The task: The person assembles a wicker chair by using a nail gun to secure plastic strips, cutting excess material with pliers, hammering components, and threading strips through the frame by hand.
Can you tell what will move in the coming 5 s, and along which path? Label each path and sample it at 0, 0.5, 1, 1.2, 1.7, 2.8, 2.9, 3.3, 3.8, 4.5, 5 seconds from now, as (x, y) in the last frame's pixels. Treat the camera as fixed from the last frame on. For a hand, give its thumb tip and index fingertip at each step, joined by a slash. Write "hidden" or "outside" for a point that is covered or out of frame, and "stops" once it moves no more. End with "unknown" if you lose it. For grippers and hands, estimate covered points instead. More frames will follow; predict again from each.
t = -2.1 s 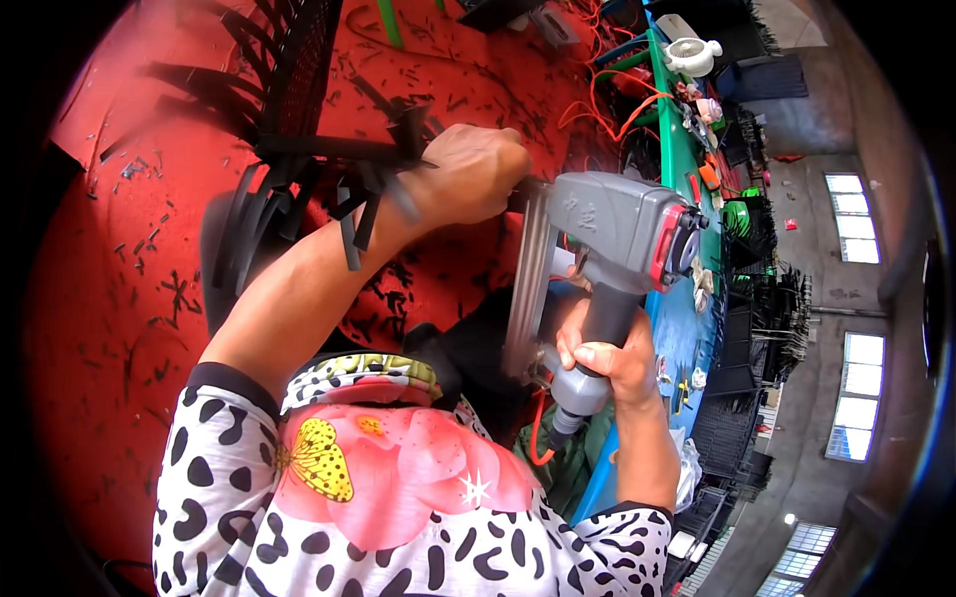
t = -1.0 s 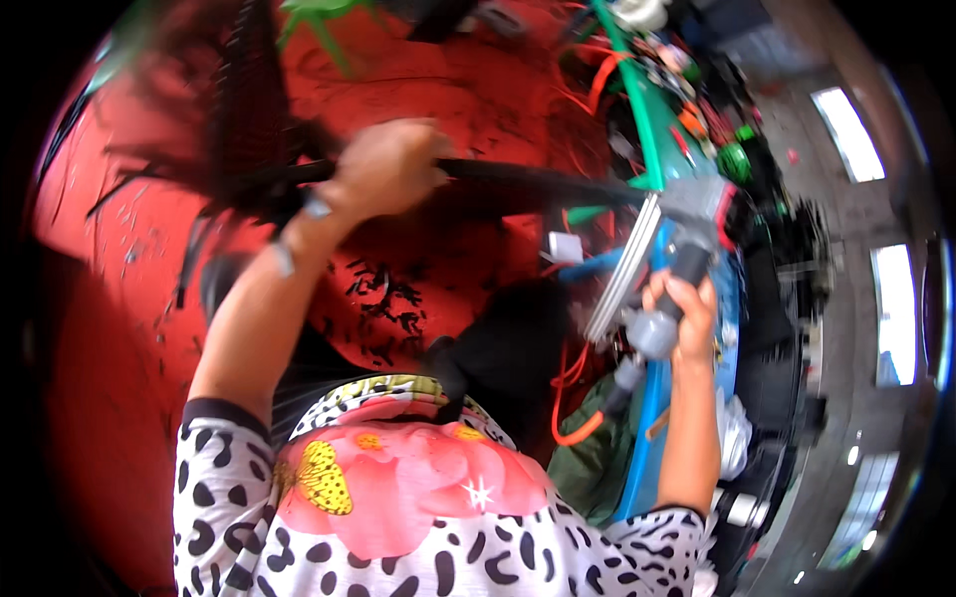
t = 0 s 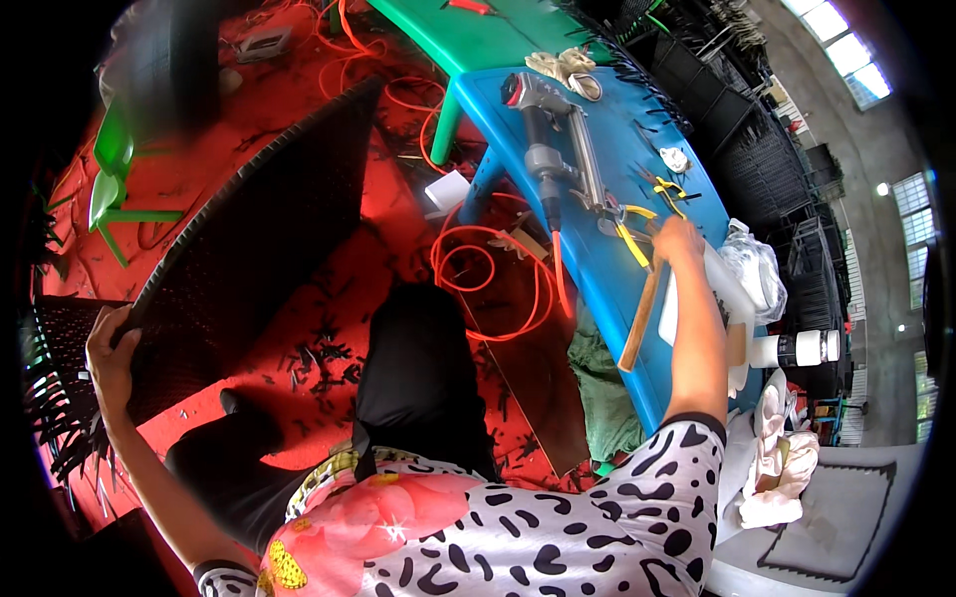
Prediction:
wooden-handled hammer: (645, 296) (680, 249) (261, 269) (141, 354) (125, 364) (634, 305) (644, 276) (634, 282) stops
yellow-handled cutting pliers: (629, 231) (629, 231) (629, 231) (629, 231) (629, 231) (629, 231) (629, 231) (629, 231) (653, 212) (131, 289) (94, 370)
left hand: (133, 332)/(130, 309) (159, 323)/(153, 301) (168, 322)/(161, 297) (166, 325)/(164, 298) (165, 317)/(158, 288) (141, 298)/(134, 278) (136, 298)/(130, 280) (154, 312)/(140, 294) (156, 308)/(142, 290) (157, 320)/(158, 277) (173, 335)/(162, 279)
right hand: (658, 224)/(666, 220) (682, 197)/(688, 185) (303, 257)/(277, 216) (191, 315)/(152, 289) (186, 309)/(151, 289) (629, 254)/(628, 242) (629, 241)/(629, 228) (656, 215)/(652, 190) (687, 198)/(687, 194) (244, 153)/(235, 148) (155, 233)/(145, 227)

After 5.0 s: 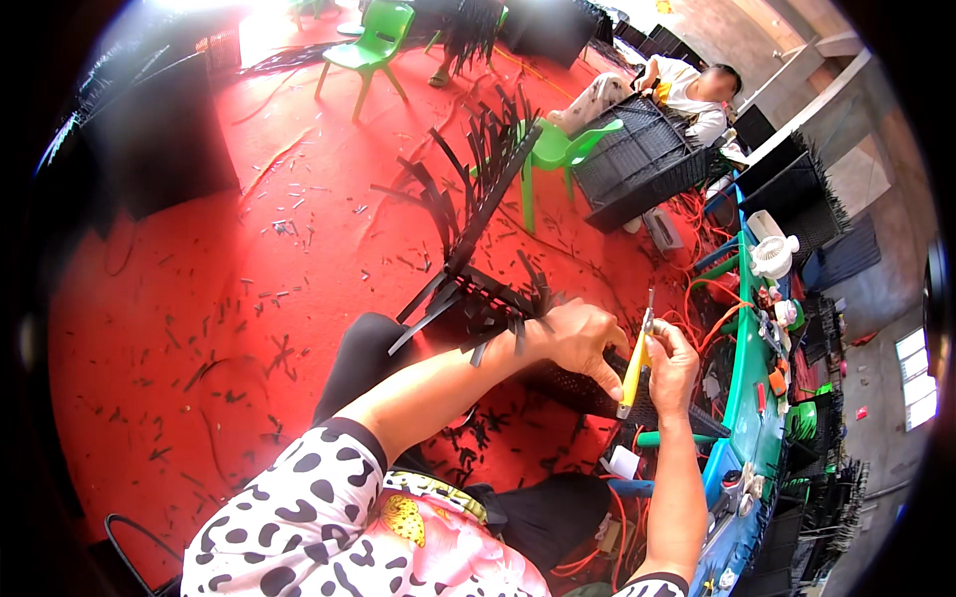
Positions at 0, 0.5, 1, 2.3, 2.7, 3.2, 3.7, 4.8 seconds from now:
yellow-handled cutting pliers: (638, 358) (627, 354) (659, 393) (688, 463) (687, 590) stops
short black wicker strip: hidden hidden hidden hidden hidden hidden (623, 338) (649, 369)
left hand: (616, 395)/(620, 349) (611, 383)/(617, 349) (588, 347)/(628, 314) (589, 329)/(627, 296) (615, 313)/(619, 288) (621, 314)/(624, 295) (616, 296)/(622, 272) (580, 366)/(586, 352)
right hand: (650, 334)/(649, 319) (622, 340)/(628, 311) (644, 394)/(661, 367) (675, 461)/(696, 446) (697, 574)/(709, 583) (627, 406)/(642, 389) (599, 348)/(605, 341) (635, 361)/(622, 377)

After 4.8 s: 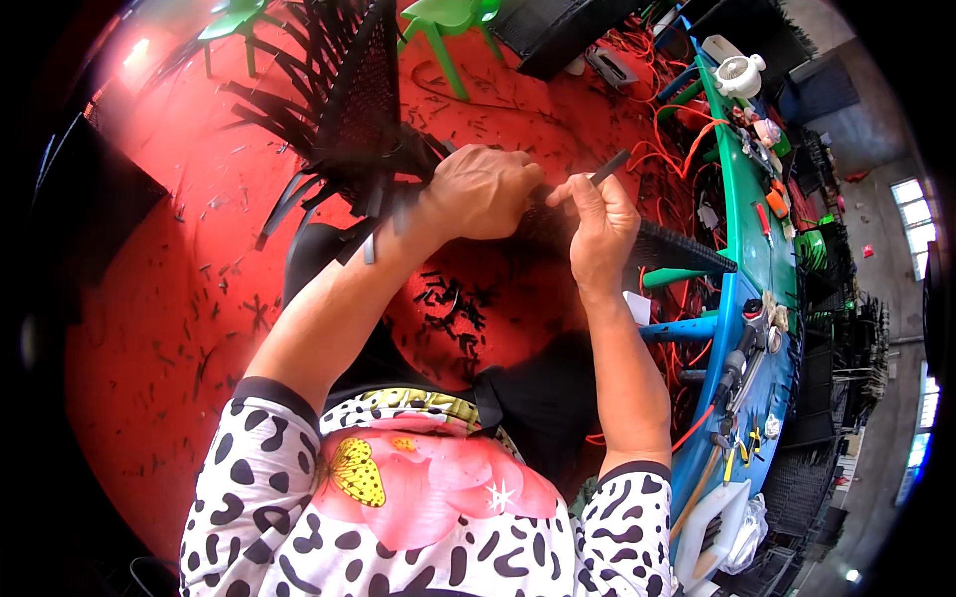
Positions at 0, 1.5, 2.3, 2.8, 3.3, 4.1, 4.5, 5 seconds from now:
short black wicker strip: (600, 173) (597, 137) (538, 127) (519, 136) (528, 159) (531, 157) (531, 168) (521, 183)
left hand: (521, 197)/(523, 180) (515, 196)/(521, 171) (522, 202)/(520, 174) (513, 185)/(534, 167) (513, 180)/(535, 166) (514, 180)/(536, 165) (509, 191)/(532, 173) (502, 181)/(524, 164)
right hand: (578, 168)/(571, 192) (568, 135)/(576, 160) (526, 115)/(548, 128) (512, 146)/(531, 154) (531, 167)/(512, 148) (530, 166)/(519, 158) (540, 180)/(513, 172) (520, 196)/(533, 168)

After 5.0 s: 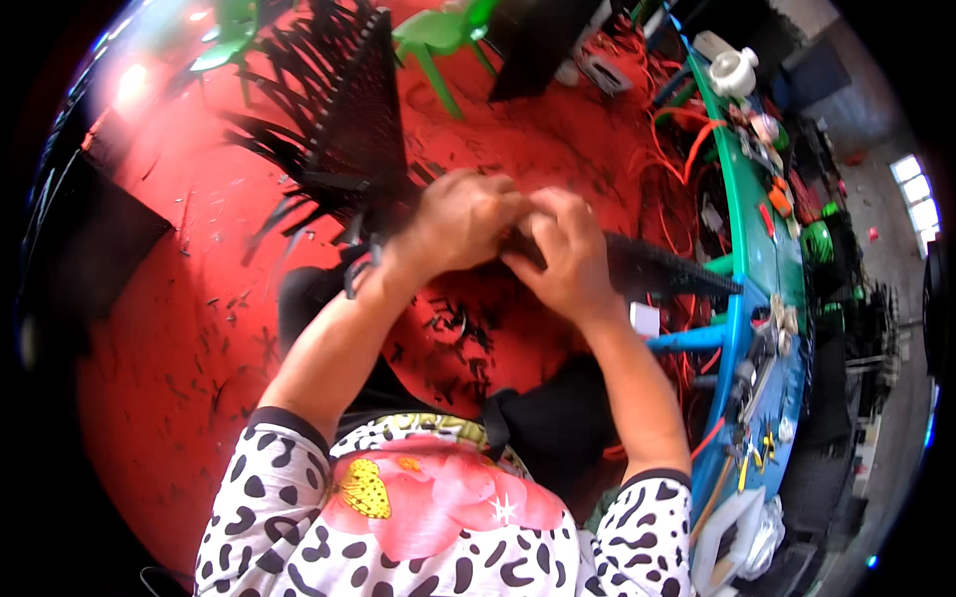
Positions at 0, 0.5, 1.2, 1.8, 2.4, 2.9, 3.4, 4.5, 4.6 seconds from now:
short black wicker strip: (526, 227) (537, 235) (535, 228) (540, 206) (529, 198) hidden hidden hidden hidden
left hand: (508, 223)/(529, 206) (517, 230)/(539, 211) (524, 233)/(524, 212) (531, 240)/(526, 215) (525, 236)/(519, 213) (534, 248)/(527, 227) (537, 248)/(532, 236) (547, 248)/(541, 239) (546, 250)/(541, 240)
right hand: (525, 239)/(537, 212) (536, 244)/(545, 244) (549, 229)/(557, 229) (534, 203)/(542, 197) (530, 196)/(534, 193) (537, 208)/(542, 210) (540, 221)/(541, 227) (580, 228)/(595, 210) (591, 241)/(607, 216)

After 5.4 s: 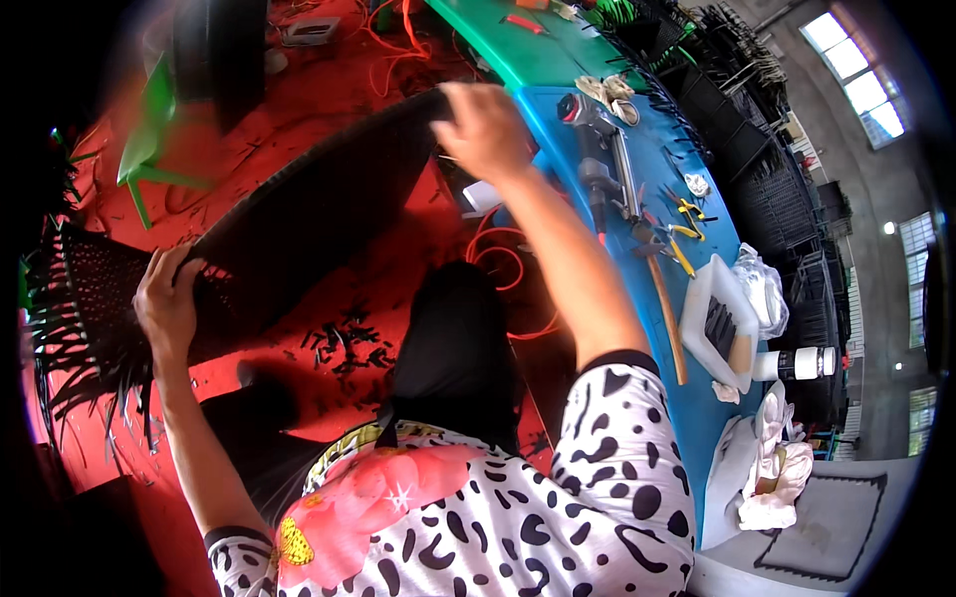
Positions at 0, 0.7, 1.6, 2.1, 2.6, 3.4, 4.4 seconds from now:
grey pneumatic nail gun: (597, 157) (608, 156) (253, 352) (253, 345) (273, 331) (476, 204) (601, 159)
left hand: (190, 257)/(185, 242) (225, 288)/(211, 273) (235, 281)/(232, 261) (239, 285)/(244, 267) (241, 287)/(246, 271) (222, 290)/(218, 262) (156, 285)/(158, 259)
right hand: (437, 124)/(449, 90) (585, 150)/(598, 136) (339, 406)/(346, 384) (321, 409)/(330, 390) (322, 395)/(331, 376) (491, 237)/(490, 224) (643, 253)/(657, 240)

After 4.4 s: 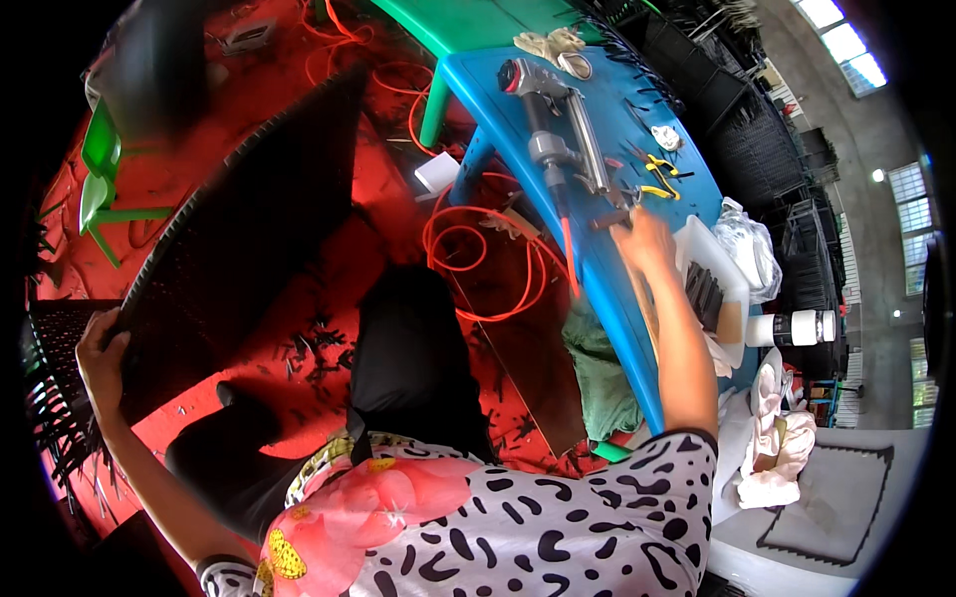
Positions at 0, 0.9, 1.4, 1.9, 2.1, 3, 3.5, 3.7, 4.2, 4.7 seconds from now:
wooden-handled hammer: (636, 269) (111, 370) (120, 346) (559, 286) (622, 303) (629, 276) stops
yellow-handled cutting pliers: (645, 194) (645, 194) (645, 194) (645, 194) (645, 194) (658, 205) (628, 146) (336, 96) (105, 342) (130, 330)
left hand: (125, 329)/(123, 304) (157, 310)/(156, 281) (160, 313)/(155, 280) (151, 299)/(141, 264) (141, 291)/(135, 257) (125, 307)/(117, 266) (122, 302)/(110, 256) (132, 301)/(117, 254) (131, 282)/(124, 249) (138, 298)/(129, 266)
right hand: (616, 225)/(632, 209) (198, 292)/(147, 281) (199, 274)/(155, 256) (554, 247)/(573, 213) (615, 263)/(631, 241) (665, 210)/(664, 201) (622, 148)/(621, 133) (384, 123)/(366, 96) (159, 335)/(124, 308) (180, 337)/(123, 255)

